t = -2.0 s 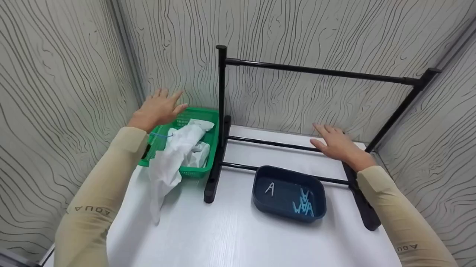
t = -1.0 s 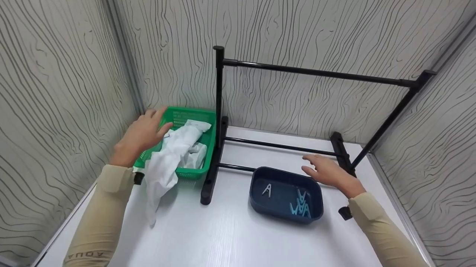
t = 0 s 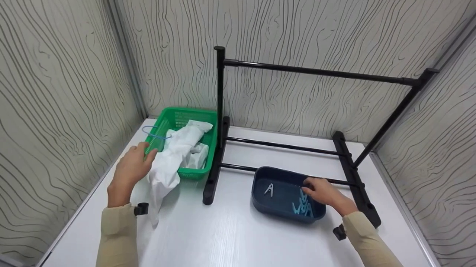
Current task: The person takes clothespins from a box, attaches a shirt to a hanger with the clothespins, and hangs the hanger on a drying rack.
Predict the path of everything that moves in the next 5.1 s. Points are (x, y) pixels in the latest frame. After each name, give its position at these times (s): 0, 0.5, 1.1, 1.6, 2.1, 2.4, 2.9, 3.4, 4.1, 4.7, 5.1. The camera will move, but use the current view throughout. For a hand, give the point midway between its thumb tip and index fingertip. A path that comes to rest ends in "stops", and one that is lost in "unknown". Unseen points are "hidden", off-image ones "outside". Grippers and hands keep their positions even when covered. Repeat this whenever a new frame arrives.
white T-shirt: (176, 155) (176, 155) (176, 154) (175, 154) (175, 154) (174, 153) (168, 153) (164, 150) (158, 148) (156, 146) (163, 147)
light blue wire hanger: (164, 138) (164, 138) (165, 137) (164, 136) (165, 136) (165, 131) (159, 124) (160, 117) (156, 106) (160, 101) (171, 100)
blue clothespin: (303, 197) (303, 197) (301, 196) hidden hidden hidden (301, 184) (304, 176) (307, 170) (311, 165) (310, 161)
left hand: (158, 154) (153, 168) (163, 180) (159, 179) (158, 176) (153, 174) (144, 169) (135, 162) (120, 159) (111, 160) (118, 160)
right hand: (308, 193) (303, 196) (305, 198) (304, 199) (304, 199) (304, 199) (304, 190) (306, 182) (309, 177) (314, 170) (315, 165)

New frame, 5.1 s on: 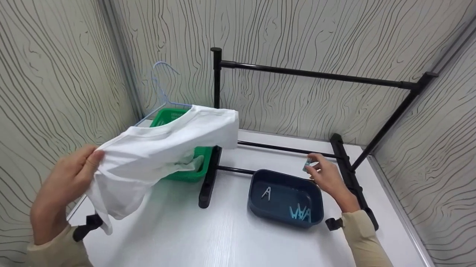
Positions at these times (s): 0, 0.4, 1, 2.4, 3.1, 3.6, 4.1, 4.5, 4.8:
white T-shirt: (157, 151) (171, 149) (191, 149) (228, 159) (234, 162) stops
light blue wire hanger: (166, 102) (181, 101) (207, 104) (246, 121) (253, 126) stops
blue clothespin: (308, 165) (311, 158) (314, 150) (304, 138) (300, 139) stops
left hand: (110, 164) (121, 160) (146, 157) (186, 162) (195, 166) (196, 169) stops
right hand: (312, 168) (317, 162) (323, 155) (314, 143) (310, 143) stops

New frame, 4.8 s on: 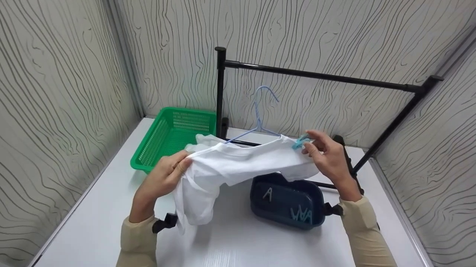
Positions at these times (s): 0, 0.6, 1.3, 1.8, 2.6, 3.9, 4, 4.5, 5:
white T-shirt: (239, 165) (238, 166) (233, 163) (227, 161) (220, 161) (214, 162) stops
light blue wire hanger: (259, 128) (257, 129) (249, 123) (240, 119) (231, 115) (224, 117) stops
blue clothespin: (300, 142) (300, 141) (291, 136) (283, 130) (273, 125) (263, 126) (263, 126) (261, 126) (259, 126)
left hand: (200, 169) (199, 170) (191, 167) (184, 165) (179, 161) stops
right hand: (311, 145) (310, 145) (314, 160) (304, 185) (301, 202) (304, 210) stops

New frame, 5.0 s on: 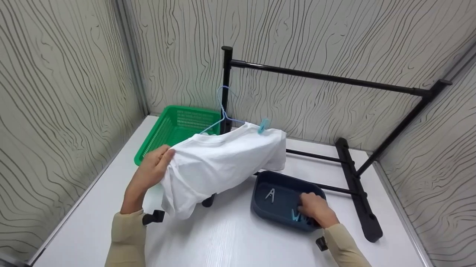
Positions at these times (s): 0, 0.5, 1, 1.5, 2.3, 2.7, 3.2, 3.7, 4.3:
white T-shirt: (216, 162) (217, 162) (220, 163) (232, 163) (242, 163) (244, 167) (244, 171) (238, 174) (238, 176)
light blue wire hanger: (225, 118) (226, 120) (233, 121) (247, 121) (259, 127) (265, 132) (272, 140) (275, 129) (281, 140)
blue clothespin: (263, 126) (263, 129) (269, 131) (284, 132) (295, 138) (300, 138) (301, 153) (303, 155) (307, 156)
blue clothespin: (303, 217) (306, 210) (308, 190) (299, 177) (291, 165) (290, 153) (278, 149) (261, 150) (240, 153)
left hand: (180, 161) (182, 162) (188, 162) (201, 162) (213, 166) (219, 169) (224, 175) (228, 175) (230, 175)
right hand: (307, 212) (310, 207) (308, 193) (302, 180) (299, 166) (298, 156) (287, 154) (270, 154) (249, 157)

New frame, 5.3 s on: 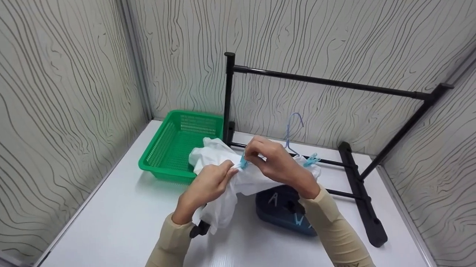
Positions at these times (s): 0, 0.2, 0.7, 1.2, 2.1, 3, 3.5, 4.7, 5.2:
white T-shirt: (242, 182) (243, 182) (244, 183) (245, 183) (244, 180) (246, 181) (250, 176) (267, 171) (268, 168)
light blue wire hanger: (288, 147) (289, 147) (291, 150) (289, 148) (285, 137) (287, 127) (294, 121) (310, 107) (309, 98)
blue clothespin: (311, 160) (312, 160) (312, 163) (313, 162) (309, 146) (291, 129) (295, 124) (306, 106) (303, 96)
blue clothespin: (244, 162) (245, 162) (247, 166) (245, 165) (246, 160) (265, 158) (277, 158) (304, 154) (303, 149)
left hand: (240, 180) (241, 179) (242, 180) (241, 179) (244, 179) (248, 178) (206, 158) (197, 161) (223, 159)
right hand: (252, 164) (253, 164) (253, 167) (252, 167) (256, 164) (271, 158) (282, 154) (305, 150) (303, 144)

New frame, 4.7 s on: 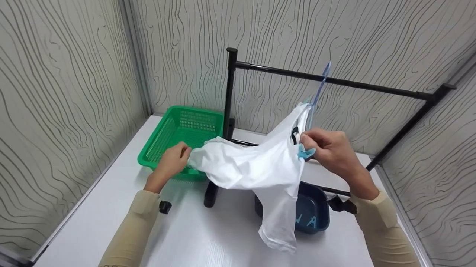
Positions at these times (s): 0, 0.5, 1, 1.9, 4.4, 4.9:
white T-shirt: (268, 168) (268, 166) (264, 162) (256, 161) (247, 177) (245, 178)
light blue wire hanger: (313, 105) (313, 96) (303, 87) (285, 82) (267, 95) (262, 98)
blue clothespin: (309, 104) (306, 94) (297, 84) (284, 84) (265, 99) (262, 101)
blue clothespin: (306, 152) (305, 147) (298, 139) (282, 126) (259, 122) (257, 135)
left hand: (197, 157) (223, 156) (242, 166) (256, 175) (252, 182) unknown
right hand: (306, 148) (305, 142) (298, 134) (282, 122) (261, 123) (259, 133)

